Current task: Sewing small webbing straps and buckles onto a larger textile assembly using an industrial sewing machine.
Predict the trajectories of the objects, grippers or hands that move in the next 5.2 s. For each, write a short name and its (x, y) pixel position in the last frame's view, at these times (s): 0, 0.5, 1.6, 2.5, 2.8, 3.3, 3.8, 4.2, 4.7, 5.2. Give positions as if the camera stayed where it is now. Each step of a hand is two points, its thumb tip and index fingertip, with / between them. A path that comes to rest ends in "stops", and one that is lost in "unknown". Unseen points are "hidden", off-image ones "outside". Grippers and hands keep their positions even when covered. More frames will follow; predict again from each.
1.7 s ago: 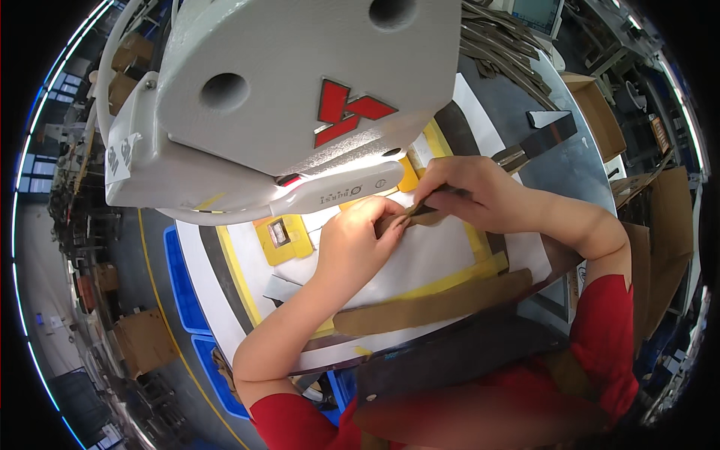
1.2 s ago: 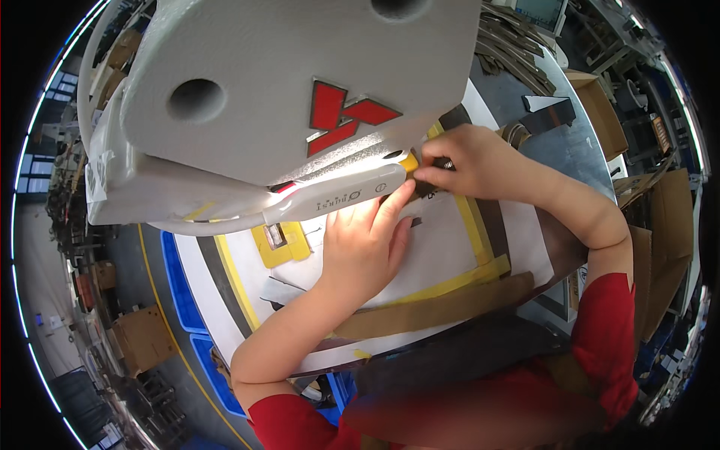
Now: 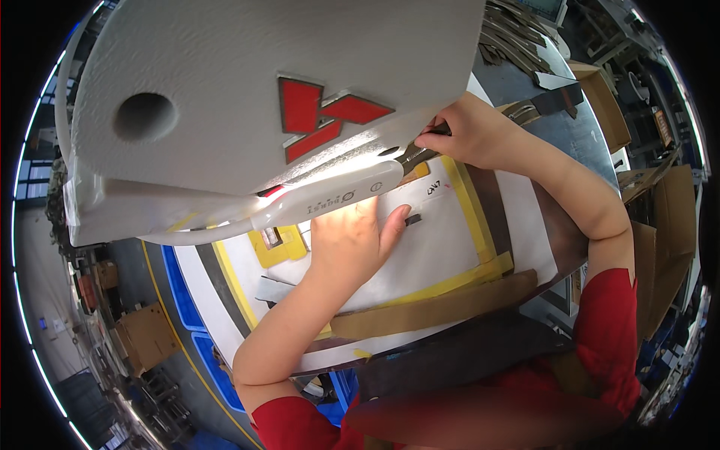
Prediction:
tan strap assembly with zipper and black-grey band: (519, 114) (508, 116) (502, 117) (398, 162) (437, 210) (420, 253) (375, 231) (399, 248) (401, 245) (414, 248)
left hand: (399, 213)/(382, 162) (405, 214)/(386, 163) (397, 214)/(386, 170) (545, 148)/(553, 140) (396, 261)/(407, 253) (342, 390)/(331, 381) (169, 339)/(165, 331) (347, 188)/(341, 175) (341, 184)/(332, 166) (375, 212)/(380, 173)
right hand: (424, 136)/(422, 129) (408, 145)/(414, 133) (425, 186)/(411, 159) (410, 160)/(393, 153) (420, 163)/(406, 155) (433, 162)/(411, 154) (429, 162)/(405, 156) (425, 165)/(402, 157) (405, 196)/(387, 169) (414, 194)/(399, 163)

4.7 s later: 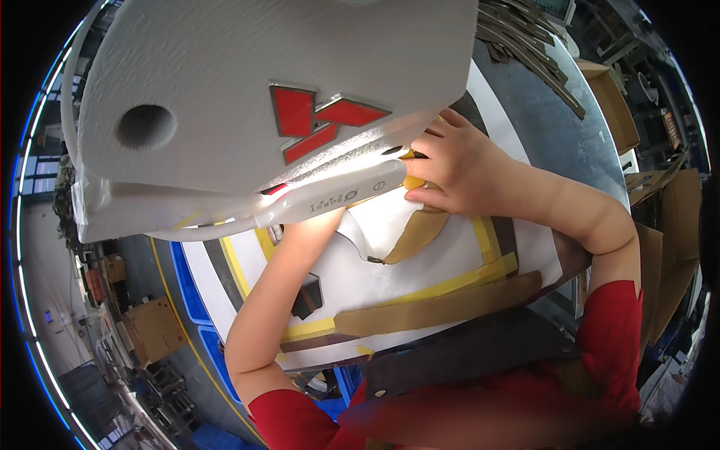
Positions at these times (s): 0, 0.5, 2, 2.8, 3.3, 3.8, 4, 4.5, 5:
tan strap assembly with zipper and black-grey band: (409, 242) (422, 245) (423, 237) (414, 215) (432, 237) hidden hidden hidden hidden
tan webbing strap: (441, 309) (441, 309) (441, 309) (441, 309) (412, 309) (422, 317) (435, 294) (513, 201) (497, 204)
left hand: (350, 180)/(342, 162) (384, 208)/(390, 170) (392, 207)/(385, 173) (350, 177)/(344, 172) (360, 206)/(350, 200) (240, 409)/(213, 397) (316, 346)/(295, 300) (435, 227)/(428, 224) (425, 225)/(421, 213)
right hand: (414, 193)/(397, 166) (423, 191)/(408, 160) (425, 190)/(413, 161) (454, 231)/(440, 219) (451, 309)/(451, 304) (467, 278)/(463, 279) (465, 266)/(458, 254) (530, 196)/(507, 182) (493, 208)/(483, 187)

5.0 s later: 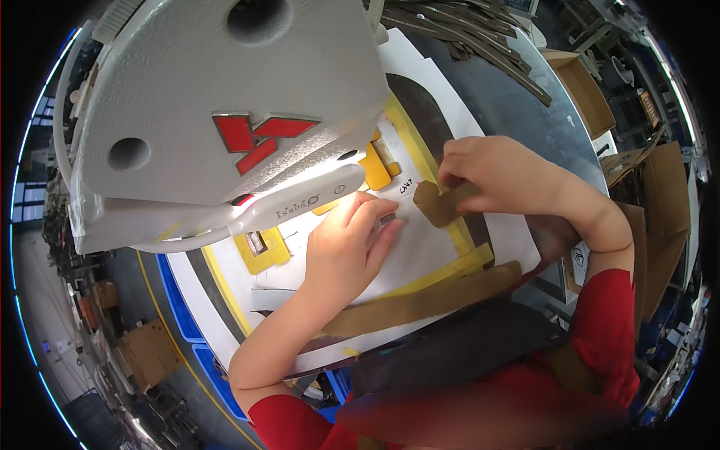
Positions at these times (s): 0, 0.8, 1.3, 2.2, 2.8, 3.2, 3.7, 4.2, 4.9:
tan webbing strap: (461, 198) (437, 207) (429, 240) (424, 297) (460, 192) (430, 175) (459, 167) (418, 140) (434, 135)
left hand: (395, 227)/(389, 215) (350, 234)/(352, 230) (331, 274)/(330, 269) (345, 320)/(333, 310) (393, 233)/(388, 225) (384, 218)/(382, 198) (390, 228)/(376, 181) (384, 223)/(362, 180) (383, 220)/(362, 179)
right hand: (462, 203)/(450, 184) (492, 184)/(478, 176) (517, 209)/(502, 195) (501, 263)/(498, 249) (512, 152)/(505, 132) (419, 195)/(424, 182) (390, 150)/(397, 138) (445, 118)/(468, 105) (457, 5)/(457, 5)

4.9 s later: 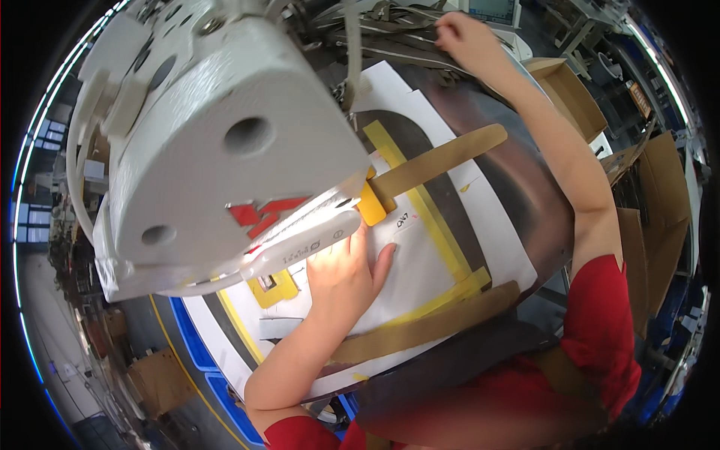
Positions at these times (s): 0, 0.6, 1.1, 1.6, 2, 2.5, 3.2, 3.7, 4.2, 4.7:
tan webbing strap: (428, 165) (421, 168) (421, 168) (421, 168) (419, 169) (467, 146) (467, 142) (456, 143) stops
dark olive zipper strip: hidden (479, 257) (408, 257) (404, 241) (404, 250) (407, 189) (481, 160) stops
black fabric band with grey backing: (278, 328) (278, 328) (278, 328) (278, 328) (278, 328) (278, 328) (278, 328) (284, 328) (290, 327) (202, 326)
left hand: (385, 251)/(362, 214) (399, 259)/(400, 221) (389, 247)/(395, 227) (377, 245)/(383, 230) (365, 238)/(372, 209) (367, 240)/(362, 213) (365, 241)/(362, 217) (321, 290)/(322, 271) (299, 338)/(286, 323) (168, 389)/(159, 379)
right hand: (442, 29)/(442, 29) (420, 259)/(427, 259) (424, 252)/(417, 238) (423, 244)/(416, 240) (426, 243)/(410, 237) (396, 193)/(393, 188) (402, 186)/(395, 180) (406, 212)/(391, 189) stops

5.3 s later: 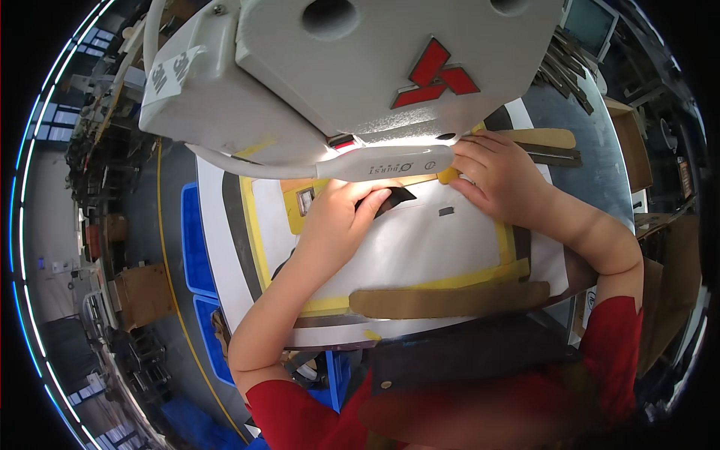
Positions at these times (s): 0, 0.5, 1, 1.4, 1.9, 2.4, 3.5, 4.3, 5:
tan webbing strap: (523, 136) (521, 134) (522, 134) (522, 133) (522, 132) (522, 132) (530, 124) (511, 276) (466, 221)
dark olive zipper strip: (540, 154) (538, 151) (535, 152) (535, 152) (534, 151) (539, 150) (545, 144) (535, 272) (448, 201)
black fabric band with grey backing: (385, 199) (284, 222) (276, 223) (295, 206) (283, 203) (290, 201) (290, 207) (508, 173) (579, 133)
left hand: (382, 199)/(382, 190) (383, 165)/(377, 152) (381, 172)/(371, 155) (410, 200)/(414, 165) (417, 204)/(415, 164) (418, 202)/(415, 165) (376, 166)/(375, 158) (510, 253)/(507, 206) (434, 216)/(427, 206)
right hand: (457, 183)/(451, 158) (456, 184)/(449, 157) (444, 184)/(430, 157) (447, 184)/(432, 158) (447, 186)/(432, 156) (452, 185)/(445, 158) (455, 144)/(458, 124) (527, 216)/(486, 195) (457, 198)/(454, 182)

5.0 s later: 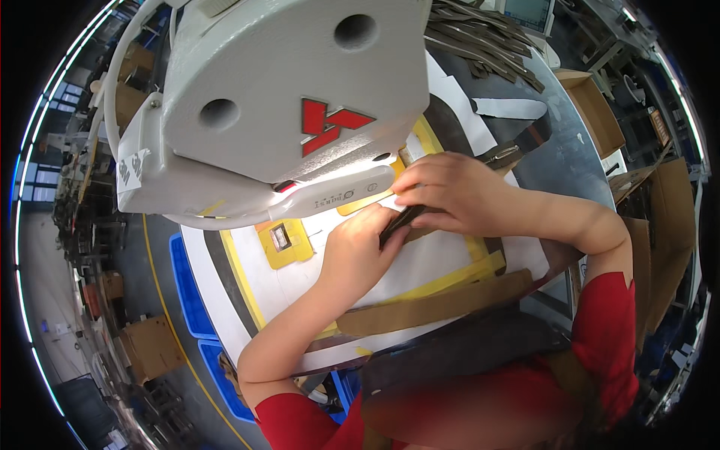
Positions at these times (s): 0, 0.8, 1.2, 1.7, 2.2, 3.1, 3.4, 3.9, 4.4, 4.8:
tan webbing strap: (433, 228) (423, 168) (427, 162) (411, 173) (417, 169) (493, 140) (403, 165) (457, 184) (410, 208) (395, 211)
dark olive zipper strip: (412, 214) (430, 146) (435, 137) (427, 147) (428, 152) (505, 147) (403, 157) (477, 190) (409, 224) (400, 224)
black fabric band with grey backing: (529, 118) (539, 121) (539, 120) (541, 121) (538, 119) (544, 121) (516, 102) (511, 237) (324, 302) (300, 338)
left hand: (403, 230)/(395, 222) (403, 232)/(399, 189) (407, 228)/(391, 183) (409, 218)/(384, 180) (398, 224)/(383, 180) (404, 226)/(396, 188) (530, 196)/(537, 183) (459, 242)/(477, 232) (308, 347)/(305, 318) (233, 379)/(231, 369)
right hand: (419, 210)/(413, 195) (412, 156)/(423, 150) (419, 137)/(425, 128) (412, 159)/(411, 145) (414, 157)/(412, 144) (417, 194)/(406, 169) (408, 170)/(390, 161) (417, 168)/(403, 162) (426, 170)/(414, 161) (423, 170)/(412, 161)

